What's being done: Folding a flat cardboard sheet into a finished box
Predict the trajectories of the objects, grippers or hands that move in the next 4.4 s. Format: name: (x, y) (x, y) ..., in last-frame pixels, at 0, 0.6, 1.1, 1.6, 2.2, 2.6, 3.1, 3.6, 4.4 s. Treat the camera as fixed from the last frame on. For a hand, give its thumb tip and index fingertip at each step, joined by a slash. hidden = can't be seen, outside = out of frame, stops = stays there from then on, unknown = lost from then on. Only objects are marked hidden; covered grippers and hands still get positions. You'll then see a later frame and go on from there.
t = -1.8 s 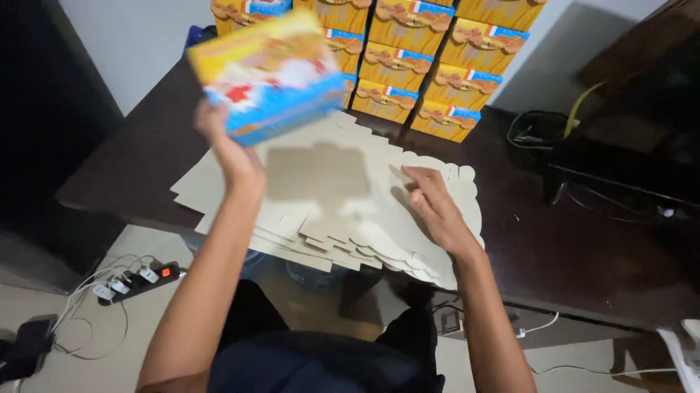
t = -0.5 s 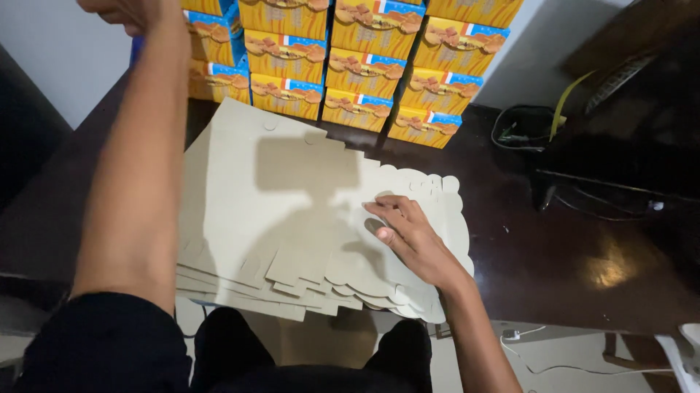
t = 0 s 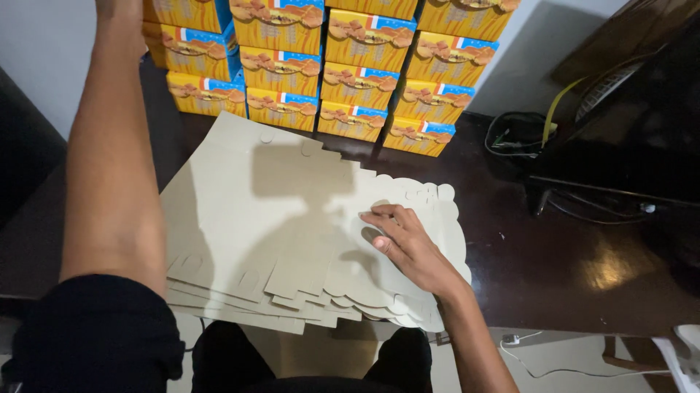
die-cut cardboard box sheet: (304, 218) (304, 218) (304, 218) (292, 218) (289, 224) stops
right hand: (375, 237)/(361, 219) (377, 236)/(360, 219) (363, 267)/(358, 227) (363, 319)/(358, 256) (370, 330)/(360, 269) (380, 304)/(371, 273) (392, 340)/(375, 290) (398, 298)/(390, 281) (410, 289)/(401, 278)

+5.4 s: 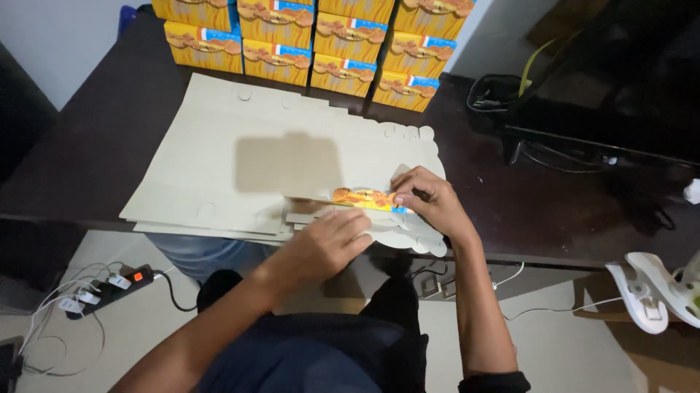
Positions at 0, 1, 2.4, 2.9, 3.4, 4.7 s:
die-cut cardboard box sheet: (287, 156) (294, 160) (308, 192) (328, 207) (329, 202) (372, 182)
left hand: (369, 245)/(371, 237) (259, 244)/(247, 195) (389, 278)/(392, 257) (462, 314)/(469, 294) (405, 275)/(384, 284) (339, 222)/(341, 216)
right hand: (393, 201)/(394, 198) (415, 187)/(413, 199) (437, 236)/(427, 199) (432, 280)/(422, 282) (414, 291)/(431, 250) (347, 264)/(349, 257)

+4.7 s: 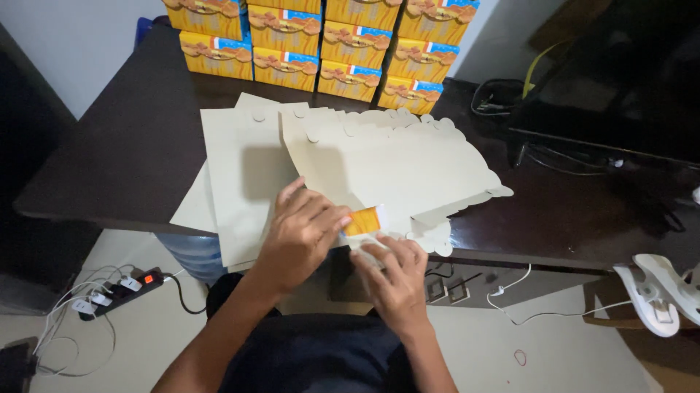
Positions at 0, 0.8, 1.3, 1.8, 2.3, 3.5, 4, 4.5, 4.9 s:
die-cut cardboard box sheet: (377, 180) (380, 181) (380, 183) (378, 181) (372, 180) (361, 177) stops
left hand: (346, 219)/(348, 214) (358, 254)/(392, 222) (384, 272)/(396, 226) (385, 270)/(395, 229) (383, 265)/(390, 234) (369, 255)/(380, 232) (357, 247)/(364, 231) (356, 251)/(362, 236) (350, 248)/(360, 238)
right hand: (354, 261)/(356, 254) (378, 255)/(377, 245) (388, 265)/(384, 254) (386, 269)/(380, 259) (386, 255)/(380, 260) (380, 246)/(379, 249) (398, 231)/(405, 213) (388, 239)/(391, 224) (375, 248)/(375, 228)

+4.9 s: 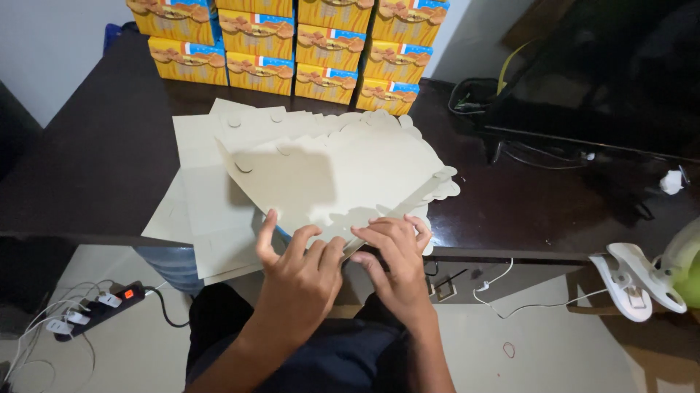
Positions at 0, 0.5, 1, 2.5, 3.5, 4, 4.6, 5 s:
die-cut cardboard box sheet: (334, 182) (348, 187) (352, 192) (332, 188) (344, 177) (315, 175) (317, 176) (315, 169)
left hand: (329, 253)/(339, 243) (328, 264)/(329, 255) (314, 276)/(306, 261) (301, 244)/(294, 227) (351, 245)/(344, 235) (340, 250)/(340, 230) (327, 233)/(340, 213) (321, 226)/(330, 226)
right hand: (355, 252)/(354, 232) (337, 242)/(328, 248) (312, 250)/(324, 250) (399, 249)/(402, 230) (358, 226)/(359, 231) (342, 240)/(352, 250) (360, 230)/(341, 227) (341, 258)/(334, 260)

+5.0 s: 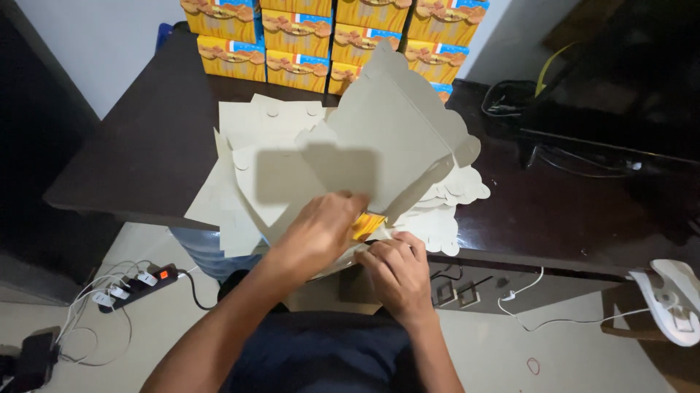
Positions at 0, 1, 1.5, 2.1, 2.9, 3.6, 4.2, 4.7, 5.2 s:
die-cut cardboard box sheet: (345, 164) (326, 179) (326, 178) (329, 180) (327, 179) (335, 177) (332, 175) (345, 163) (346, 165)
left hand: (347, 220)/(356, 220) (344, 247)/(376, 235) (359, 243)/(384, 235) (370, 245)/(383, 249) (370, 252)/(372, 240) (367, 251)/(379, 244) (372, 234)/(371, 230) (369, 233)/(371, 225) (365, 229)/(374, 213)
right hand: (366, 252)/(359, 253) (374, 241)/(365, 249) (379, 243)/(371, 251) (380, 244)/(372, 251) (389, 249)/(405, 249) (390, 247)/(395, 243) (375, 240)/(390, 225) (368, 231)/(391, 209) (370, 229)/(385, 208)

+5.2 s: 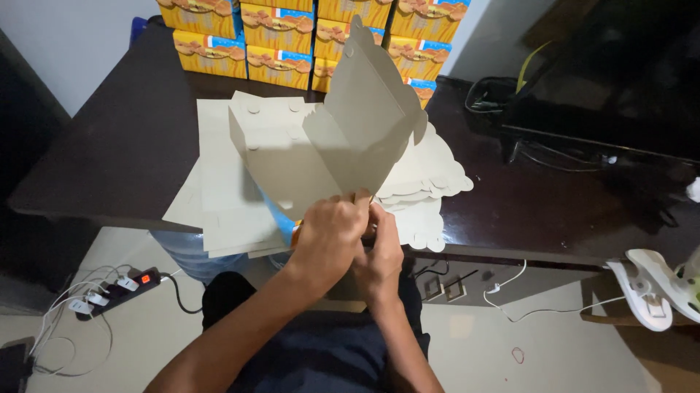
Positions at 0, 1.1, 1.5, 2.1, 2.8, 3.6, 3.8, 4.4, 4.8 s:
die-cut cardboard box sheet: (330, 162) (325, 164) (330, 154) (359, 141) (347, 152) (349, 150) (344, 148) (352, 148) (349, 151)
left hand: (351, 226)/(359, 209) (367, 214)/(370, 149) (379, 205)/(389, 148) (289, 203)/(274, 142) (341, 239)/(358, 220) (369, 215)/(376, 212) (376, 228)/(377, 224) (388, 221)/(403, 212) (385, 218)/(398, 221)
right hand: (355, 226)/(370, 204) (338, 240)/(384, 193) (352, 242)/(407, 183) (398, 211)/(434, 141) (424, 191)/(427, 167) (346, 246)/(350, 241) (375, 242)/(371, 239) (387, 245)/(378, 234) (393, 234)/(388, 235)

